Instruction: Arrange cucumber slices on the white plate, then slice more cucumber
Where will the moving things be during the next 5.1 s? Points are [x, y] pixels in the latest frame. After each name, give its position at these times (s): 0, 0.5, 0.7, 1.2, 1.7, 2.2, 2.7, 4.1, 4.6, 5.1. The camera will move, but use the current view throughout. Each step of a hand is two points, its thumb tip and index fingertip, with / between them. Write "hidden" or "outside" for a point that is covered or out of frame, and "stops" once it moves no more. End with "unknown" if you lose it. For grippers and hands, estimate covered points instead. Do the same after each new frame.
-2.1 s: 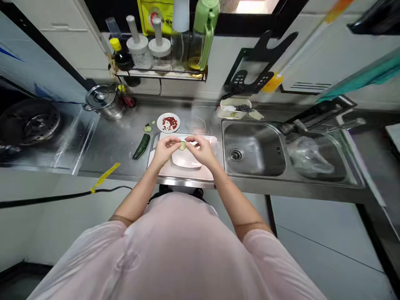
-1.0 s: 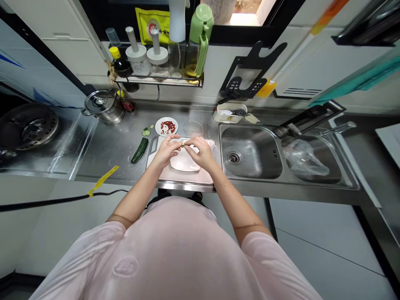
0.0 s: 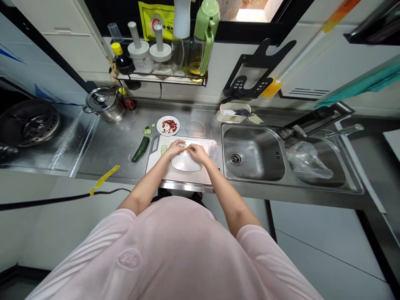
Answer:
left hand: [187, 149]/[186, 144] [188, 146]/[186, 141] [188, 145]/[187, 140] [187, 145]/[187, 140] [187, 145]/[187, 140] [186, 146]/[186, 142] [186, 145]/[186, 141] [186, 145]/[186, 141] [182, 148]/[182, 144] [161, 161]/[160, 158]
right hand: [190, 151]/[187, 151] [189, 148]/[187, 149] [190, 147]/[188, 147] [190, 147]/[188, 147] [189, 149]/[188, 148] [188, 149]/[188, 149] [188, 148]/[188, 148] [189, 148]/[189, 149] [190, 151]/[190, 149] [196, 160]/[194, 157]

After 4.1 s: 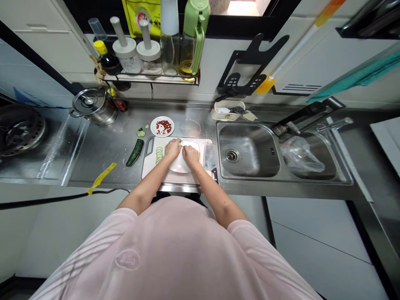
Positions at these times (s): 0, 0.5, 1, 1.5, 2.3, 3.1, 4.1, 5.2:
thin cucumber slice: hidden hidden [159, 165] [159, 165] [159, 163] [167, 159] [175, 162] [176, 163]
left hand: [181, 146]/[181, 142] [177, 149]/[177, 146] [156, 163]/[156, 160] [157, 165]/[154, 164] [158, 166]/[156, 166] [165, 160]/[162, 157] [171, 159]/[172, 158] [176, 162]/[175, 155]
right hand: [184, 149]/[184, 149] [186, 152]/[185, 150] [191, 161]/[190, 158] [191, 162]/[190, 159] [191, 164]/[190, 160] [190, 160]/[187, 157] [179, 161]/[177, 163] [179, 164]/[179, 166]

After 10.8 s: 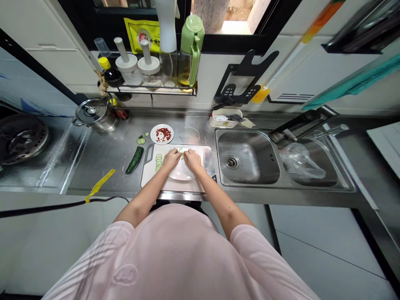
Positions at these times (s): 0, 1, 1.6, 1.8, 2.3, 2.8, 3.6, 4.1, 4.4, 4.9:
thin cucumber slice: hidden hidden [158, 168] [158, 168] [158, 169] [159, 167] [173, 167] [178, 166] [181, 165] [182, 166]
left hand: [181, 156]/[183, 156] [166, 165]/[167, 163] [158, 172]/[156, 169] [158, 172]/[155, 170] [158, 172]/[156, 172] [158, 166]/[156, 167] [171, 166]/[170, 164] [173, 164]/[171, 164] [177, 162]/[178, 164] [181, 162]/[182, 161]
right hand: [185, 155]/[184, 156] [189, 164]/[187, 164] [193, 170]/[191, 170] [195, 171]/[192, 171] [195, 172]/[193, 171] [195, 171]/[193, 171] [178, 166]/[175, 162] [181, 163]/[181, 165] [184, 163]/[183, 164] [186, 164]/[185, 166]

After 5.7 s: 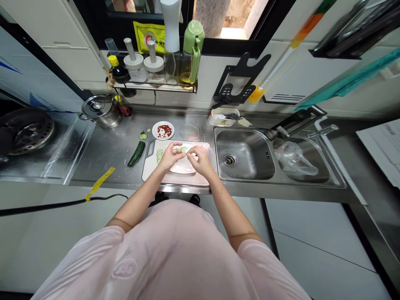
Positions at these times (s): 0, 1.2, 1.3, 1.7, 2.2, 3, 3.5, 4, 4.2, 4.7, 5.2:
thin cucumber slice: [184, 151] [191, 156] stops
right hand: [188, 154]/[187, 156] [193, 158]/[192, 159] stops

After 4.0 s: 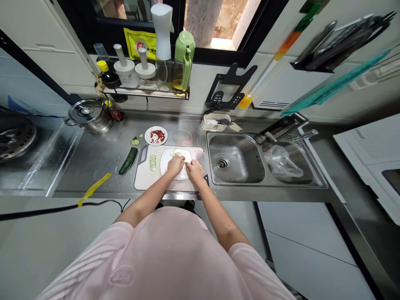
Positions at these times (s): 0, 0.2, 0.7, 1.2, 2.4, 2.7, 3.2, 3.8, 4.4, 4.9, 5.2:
thin cucumber slice: hidden hidden hidden hidden hidden hidden [152, 168] [152, 168] [152, 167] [167, 169] [173, 173]
left hand: [184, 162]/[185, 160] [184, 162]/[185, 159] [184, 162]/[185, 160] [184, 161]/[185, 160] [184, 161]/[184, 160] [184, 161]/[184, 160] [172, 171]/[173, 170] [151, 170]/[148, 170] [152, 169]/[150, 170] [166, 168]/[163, 167] [174, 173]/[171, 172]
right hand: [187, 166]/[186, 165] [187, 166]/[186, 165] [187, 166]/[186, 165] [187, 166]/[186, 165] [187, 166]/[187, 165] [188, 165]/[187, 163] [193, 168]/[191, 166] [193, 170]/[190, 167] [195, 171]/[192, 169] [183, 168]/[181, 165] [175, 172]/[174, 172]

